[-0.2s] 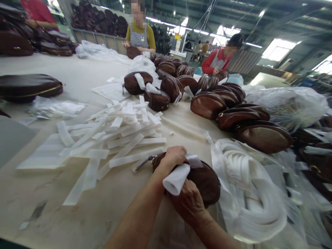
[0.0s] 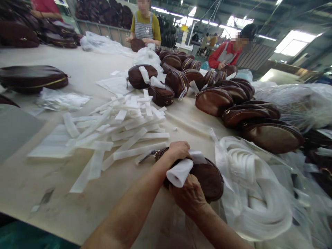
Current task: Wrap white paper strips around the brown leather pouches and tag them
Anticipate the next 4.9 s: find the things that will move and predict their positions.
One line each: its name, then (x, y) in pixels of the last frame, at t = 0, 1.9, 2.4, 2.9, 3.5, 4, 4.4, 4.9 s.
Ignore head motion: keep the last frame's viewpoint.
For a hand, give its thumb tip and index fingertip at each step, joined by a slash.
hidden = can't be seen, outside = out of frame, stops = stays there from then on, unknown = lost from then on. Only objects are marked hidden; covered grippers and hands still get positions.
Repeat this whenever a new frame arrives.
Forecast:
brown leather pouch: (197, 176) hidden (190, 179) (187, 175) (187, 175) (187, 176) (187, 175) (184, 176)
wide white paper wrap: (180, 172) hidden (182, 186) (180, 185) (181, 183) stops
narrow white paper strip: (139, 151) (134, 151) (153, 125) (193, 134) (189, 145) (188, 143) (195, 144) hidden
right hand: (176, 180)/(174, 179) (161, 140)/(158, 143) (170, 131)/(171, 132) (206, 146)/(206, 148) (194, 153)/(192, 154) (188, 137)/(190, 137) (200, 130)/(202, 136) (197, 156)/(195, 162)

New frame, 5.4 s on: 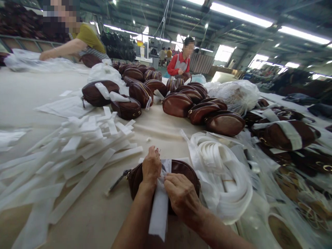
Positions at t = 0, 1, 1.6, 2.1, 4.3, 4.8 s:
left hand: (155, 151)/(156, 148) (165, 196)/(171, 191) (169, 210)/(169, 195) (169, 204)/(166, 198) unknown
right hand: (167, 184)/(164, 192) (169, 194)/(163, 195) (169, 200)/(165, 202) (175, 214)/(162, 204) unknown

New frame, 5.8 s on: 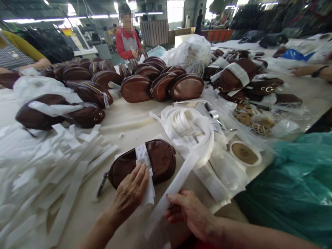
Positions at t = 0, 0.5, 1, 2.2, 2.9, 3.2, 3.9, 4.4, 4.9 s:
long white paper strip: (174, 190) hidden hidden (165, 181) (163, 183) (166, 181) (140, 190) (117, 199) (117, 199)

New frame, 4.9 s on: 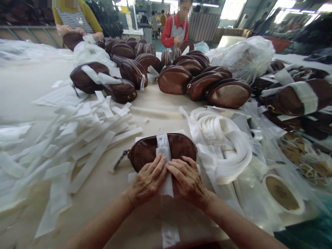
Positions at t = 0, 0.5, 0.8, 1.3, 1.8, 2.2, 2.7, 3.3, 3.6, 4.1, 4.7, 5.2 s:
wide white paper wrap: (165, 165) (164, 164) (165, 163) (165, 162) (164, 156) (164, 156) (164, 158) (165, 168) (166, 168) (167, 163) (161, 154) (160, 154)
left hand: (161, 175)/(168, 167) (159, 173)/(167, 167) (159, 173)/(167, 166) (158, 173)/(167, 167) (168, 176)/(169, 168) (171, 176)/(169, 170) (169, 175)/(170, 169) (168, 175)/(169, 172) (169, 173)/(171, 169) (163, 175)/(170, 168) (163, 175)/(167, 172) (161, 172)/(163, 177)
right hand: (176, 175)/(167, 167) (173, 174)/(166, 171) (174, 173)/(168, 175) (175, 176)/(167, 175) (174, 179)/(166, 175) (177, 182)/(166, 173) (188, 231)/(168, 209) (180, 221)/(169, 223) (181, 234)/(173, 237) (186, 192)/(175, 200) (159, 156)/(159, 160) (155, 144)/(157, 148)

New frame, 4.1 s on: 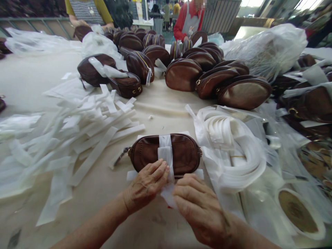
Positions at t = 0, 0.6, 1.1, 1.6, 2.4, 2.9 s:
wide white paper wrap: (167, 166) (162, 156) (161, 155) (162, 155) (165, 152) (166, 153)
left hand: (163, 177)/(170, 171) (162, 177)/(167, 175) (160, 175)/(162, 180) (161, 173)/(163, 177) (163, 166)/(170, 153) (165, 168)/(171, 156)
right hand: (185, 205)/(172, 210) (159, 159)/(158, 163) (156, 144)/(158, 149) (161, 143)/(160, 148) (163, 144)/(161, 147) (165, 142)/(162, 145)

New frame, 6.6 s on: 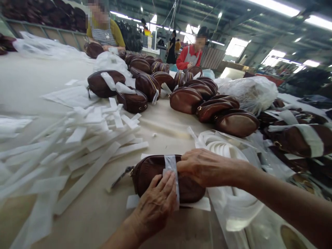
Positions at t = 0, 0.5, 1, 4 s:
wide white paper wrap: (172, 177) (169, 174) (172, 177) outside
piece of clear tape: (176, 166) (167, 156) hidden hidden
left hand: (170, 196)/(178, 183) (173, 195)/(178, 182) (174, 196)/(178, 182) outside
right hand: (190, 171)/(186, 179) (171, 163)/(169, 161) (176, 155)/(171, 157) outside

